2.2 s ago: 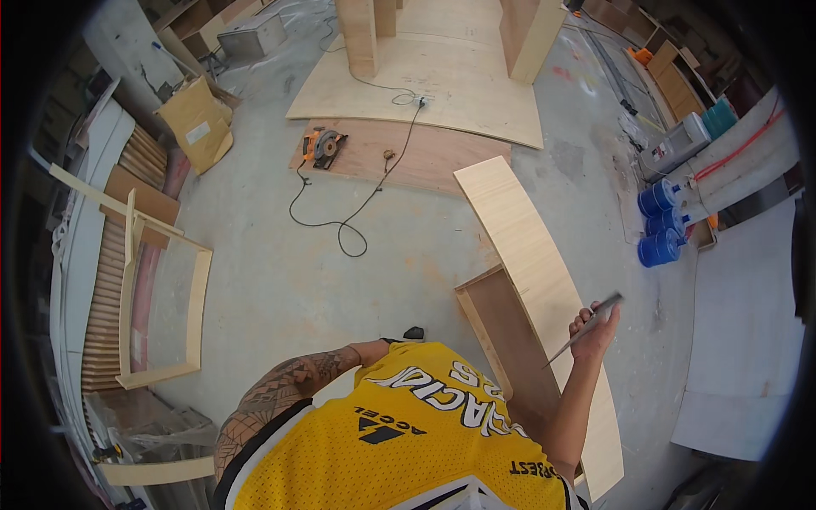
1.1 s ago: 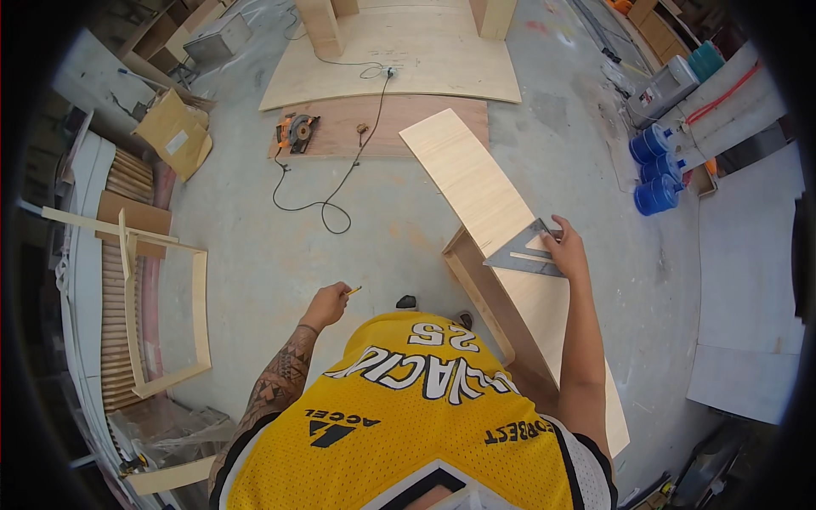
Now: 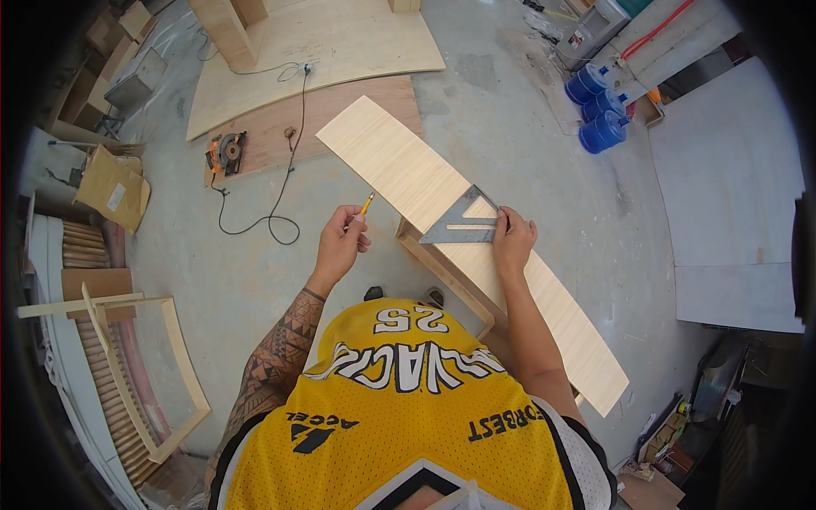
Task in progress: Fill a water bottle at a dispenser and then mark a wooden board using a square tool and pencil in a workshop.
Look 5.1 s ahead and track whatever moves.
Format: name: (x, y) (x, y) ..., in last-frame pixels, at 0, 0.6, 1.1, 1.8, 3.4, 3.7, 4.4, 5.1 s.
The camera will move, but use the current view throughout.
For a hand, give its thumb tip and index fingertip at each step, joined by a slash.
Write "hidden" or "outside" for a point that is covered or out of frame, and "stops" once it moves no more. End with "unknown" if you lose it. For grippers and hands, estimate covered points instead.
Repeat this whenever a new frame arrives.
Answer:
gray metal speed square: (467, 221) (467, 221) (467, 221) (465, 221) (374, 256) (298, 250) (230, 294) (170, 283)
yellow pencil: (365, 208) (408, 191) (446, 179) (429, 209) hidden hidden hidden hidden
long light plywood board: (482, 242) (482, 242) (482, 242) (482, 242) (482, 242) (479, 187) (487, 226) (362, 131)
left hand: (361, 215)/(365, 211) (400, 197)/(402, 193) (448, 179)/(444, 175) (429, 210)/(432, 207) (364, 277)/(369, 287) (309, 267)/(319, 276) (235, 305)/(242, 309) (178, 292)/(185, 294)
right hand: (503, 211)/(503, 207) (505, 211)/(504, 207) (505, 211)/(504, 208) (500, 212)/(499, 209) (431, 219)/(434, 213) (518, 249)/(506, 252) (525, 289)/(506, 287) (409, 191)/(415, 217)

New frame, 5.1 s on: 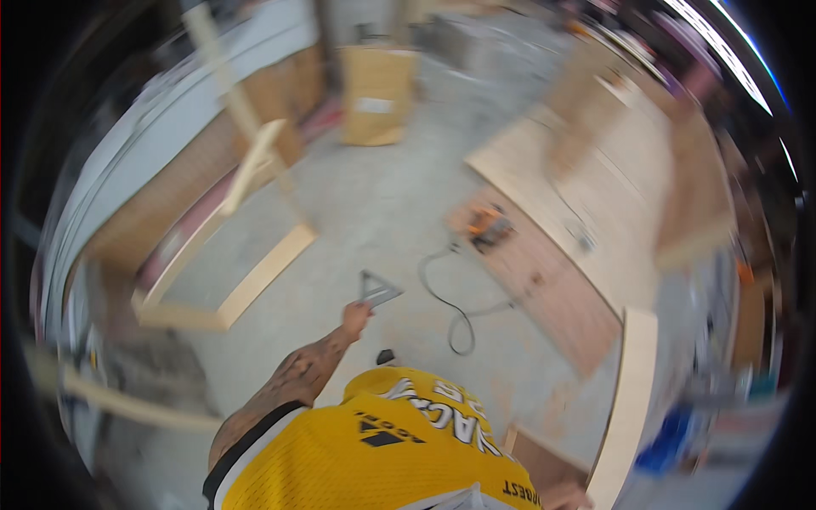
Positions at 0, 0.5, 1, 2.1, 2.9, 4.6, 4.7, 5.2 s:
gray metal speed square: (376, 289) (268, 192) (248, 181) (250, 174) stops
long light plywood board: (625, 421) (579, 263) (485, 151) (281, 159) (246, 251) (216, 296) (218, 300) (217, 334)
left hand: (370, 300)/(371, 308) (277, 211)/(285, 214) (255, 195)/(261, 196) (270, 265)/(269, 266) (222, 388)/(229, 388) (160, 377)/(161, 376) (130, 364)/(127, 364) (93, 340)/(93, 347)
right hand: (611, 478)/(588, 479) (614, 302)/(599, 321) (579, 166)/(572, 195) (344, 98)/(375, 124) (308, 209)/(337, 223) (253, 323)/(272, 337) (252, 327)/(272, 340) (244, 358)/(261, 359)

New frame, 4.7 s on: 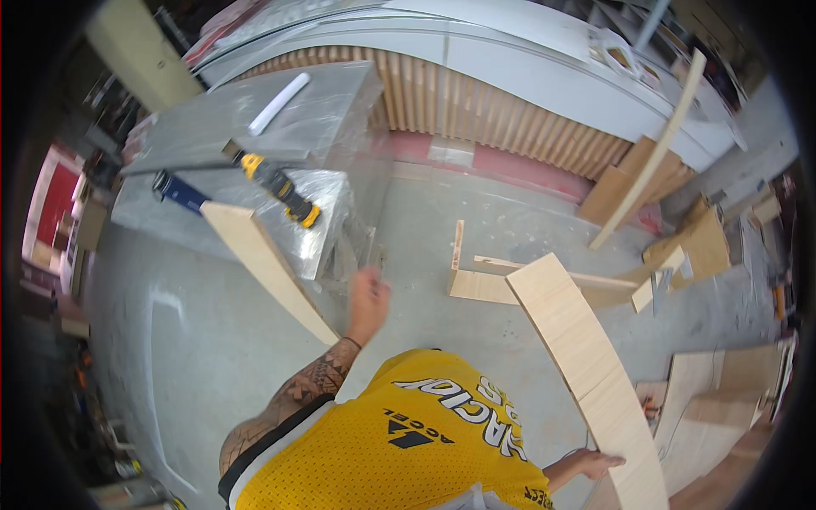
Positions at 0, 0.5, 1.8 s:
long light plywood board: (599, 385) (605, 441) outside
yellow and black oscillating multi-tool: (277, 185) (302, 199) (614, 488)
left hand: (384, 285)/(372, 275) (329, 180)/(316, 184) (613, 472)/(612, 459)
right hand: (626, 453)/(606, 451) (617, 476)/(609, 472) outside

